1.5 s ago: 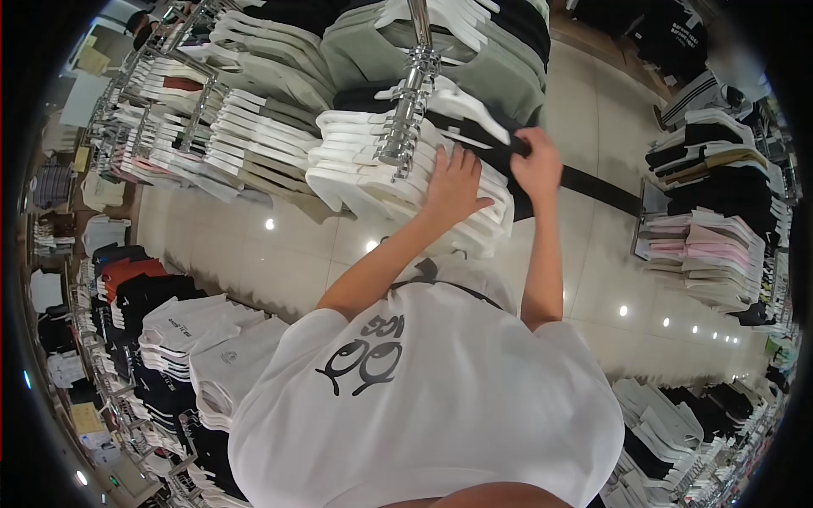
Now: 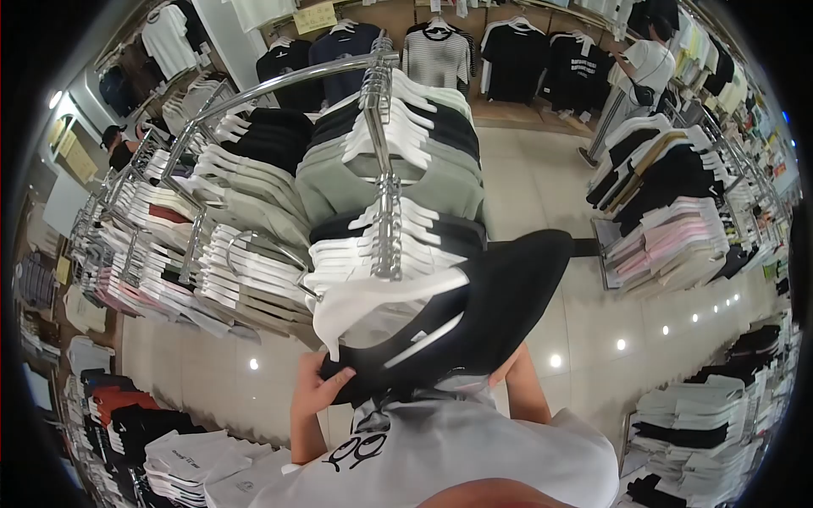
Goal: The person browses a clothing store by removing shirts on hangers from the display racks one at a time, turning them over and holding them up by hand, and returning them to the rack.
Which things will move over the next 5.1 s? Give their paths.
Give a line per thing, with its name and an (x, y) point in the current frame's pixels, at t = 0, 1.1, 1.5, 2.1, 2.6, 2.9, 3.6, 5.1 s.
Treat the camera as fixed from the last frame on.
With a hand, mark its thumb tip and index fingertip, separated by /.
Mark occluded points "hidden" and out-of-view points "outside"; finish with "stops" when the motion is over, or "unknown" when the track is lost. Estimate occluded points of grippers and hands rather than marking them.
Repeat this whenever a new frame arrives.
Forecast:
black T-shirt with gray graphic on white hanger: (451, 330) (316, 397) (289, 406) (249, 429) (208, 437) (223, 441) (222, 454) (234, 444)
left hand: (355, 369)/(353, 362) (190, 422)/(193, 415) (204, 425)/(209, 421) (182, 377)/(178, 369) (210, 369)/(213, 366) (193, 417)/(199, 420) (173, 419)/(180, 422) (217, 393)/(229, 388)
right hand: (456, 359)/(448, 336) (368, 422)/(372, 407) (372, 430)/(385, 420) (291, 473)/(292, 444) (240, 472)/(258, 424) (249, 460)/(269, 421) (339, 469)/(344, 464) (373, 408)/(398, 404)

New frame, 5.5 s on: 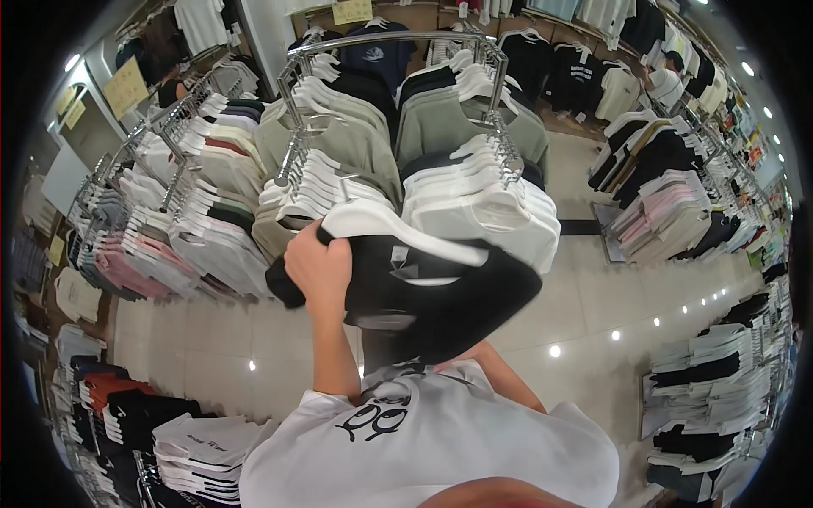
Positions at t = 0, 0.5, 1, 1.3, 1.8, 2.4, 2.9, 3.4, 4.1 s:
black T-shirt with gray graphic on white hanger: (419, 292) (399, 307) (414, 320) (408, 329) (405, 309) (399, 311) (413, 301) (418, 304) (423, 271)
left hand: (334, 233)/(324, 221) (297, 270)/(289, 261) (313, 272)/(307, 261) (301, 278)/(289, 260) (324, 290)/(324, 283) (366, 304)/(360, 299) (423, 333)/(409, 312) (403, 303)/(398, 306) (400, 281)/(396, 299)
right hand: (412, 318)/(410, 289) (450, 357)/(446, 330) (412, 325)/(414, 301) (404, 331)/(406, 310) (475, 373)/(474, 352) (449, 318)/(463, 308) (419, 326)/(412, 305) (430, 305)/(441, 312) (396, 334)/(397, 318)

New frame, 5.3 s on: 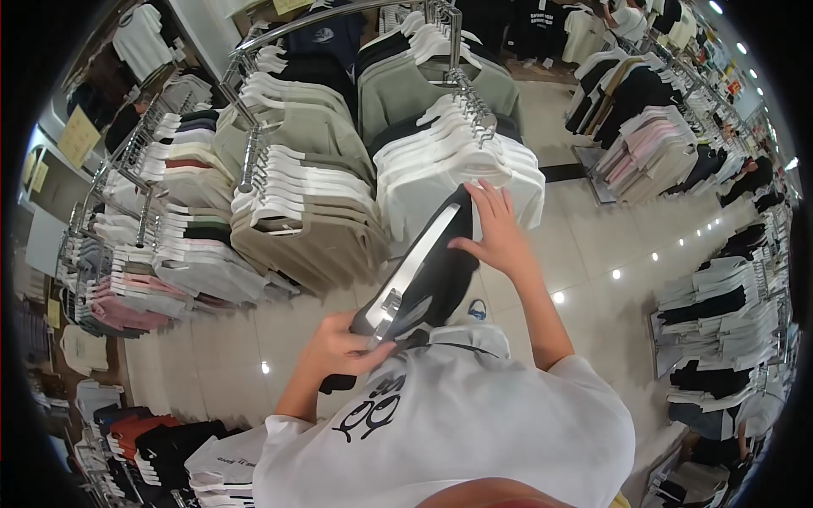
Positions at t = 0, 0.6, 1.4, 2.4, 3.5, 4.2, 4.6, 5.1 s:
black T-shirt with gray graphic on white hanger: (426, 282) (422, 258) (564, 249) (543, 271) (412, 193) (514, 145) (523, 129) (485, 117)
left hand: (389, 345)/(371, 350) (421, 274)/(405, 277) (491, 361)/(520, 316) (531, 220)/(518, 173) (336, 194)/(382, 157) (454, 119)/(450, 100) (458, 83)/(457, 76) (367, 0)/(386, 6)
right hand: (454, 244)/(466, 186) (415, 287)/(434, 227) (606, 170)/(608, 157) (551, 137)/(542, 122) (522, 113)/(533, 109) (582, 95)/(600, 101) (545, 131)/(561, 101) (541, 192)/(529, 127)

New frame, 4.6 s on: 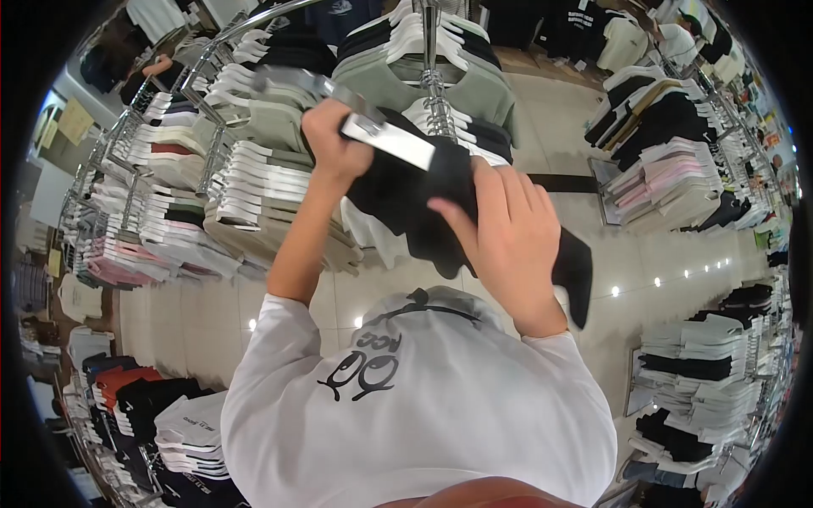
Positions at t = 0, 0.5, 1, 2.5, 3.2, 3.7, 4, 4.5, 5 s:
black T-shirt with gray graphic on white hanger: (426, 197) (344, 198) (230, 187) (321, 210) (357, 148) (344, 155) (341, 170) (355, 188) (372, 183)
left hand: (360, 122)/(362, 111) (250, 27)/(277, 27) (270, 42)/(292, 45) (282, 80)/(292, 74) (221, 65)/(222, 66) (247, 84)/(252, 82) (282, 89)/(289, 85) (352, 172)/(362, 126) (364, 148)/(372, 120)
right hand: (450, 207)/(479, 166) (376, 325)/(361, 243) (309, 120)/(350, 59) (381, 139)/(362, 139) (381, 237)/(390, 216) (397, 255)/(394, 224) (410, 230)/(433, 168) (377, 189)/(401, 153) (399, 193)/(420, 164)

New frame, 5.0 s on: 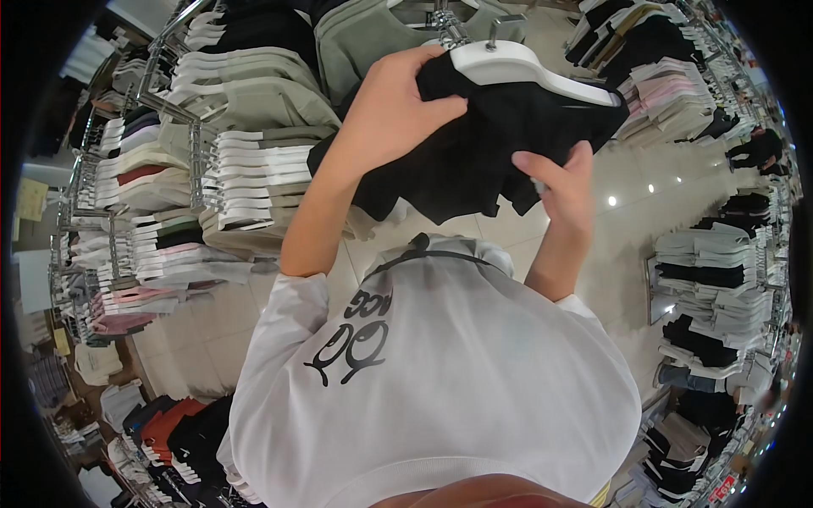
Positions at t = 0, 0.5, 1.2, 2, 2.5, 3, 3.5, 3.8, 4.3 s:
black T-shirt with gray graphic on white hanger: (470, 146) (485, 193) (528, 231) (528, 196) (553, 205) (631, 208) (537, 116) (482, 98) (427, 99)
left hand: (455, 103)/(450, 68) (469, 162)/(468, 131) (538, 199)/(533, 175) (543, 176)/(550, 150) (577, 171)/(584, 153) (536, 134)/(511, 90) (520, 154)/(511, 106) (520, 152)/(512, 111) (417, 63)/(419, 65)
right hand: (512, 156)/(519, 119) (582, 191)/(608, 169) (554, 204)/(576, 198) (550, 190)/(577, 167) (589, 182)/(596, 159) (658, 161)/(659, 143) (560, 92)/(552, 73) (500, 69)/(490, 50) (475, 78)/(467, 62)

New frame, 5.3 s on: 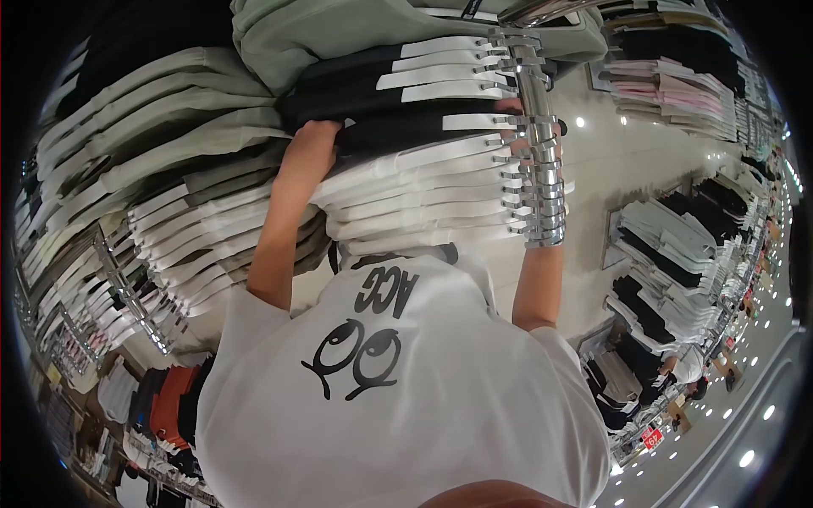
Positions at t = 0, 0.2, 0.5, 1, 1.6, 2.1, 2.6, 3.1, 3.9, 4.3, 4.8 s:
black T-shirt with gray graphic on white hanger: (413, 130) (412, 126) (442, 100) (438, 103) (482, 112) (482, 112) (482, 112) (482, 112) hidden hidden hidden
plain black T-shirt on white hanger: (400, 98) (400, 98) (400, 98) (400, 98) (400, 98) (518, 85) (505, 98) (567, 120) (696, 304) (616, 462) (432, 366)
left hand: (335, 146)/(341, 126) (375, 141)/(370, 115) (427, 120)/(428, 111) (414, 131)/(400, 119) (597, 273)/(600, 243) (556, 217)/(557, 161) (553, 216)/(554, 165) (557, 214)/(556, 161) (629, 249)/(648, 224) (554, 379)/(544, 367) (306, 461)/(297, 450)
right hand: (504, 129)/(502, 105) (506, 133)/(512, 112) (525, 136)/(525, 115) (543, 133)/(542, 121) (534, 126)/(533, 110) (556, 98)/(556, 83) (536, 113)/(535, 96) (594, 131)/(601, 120) (699, 288)/(705, 303) (655, 407)/(695, 419) (413, 381)/(417, 351)

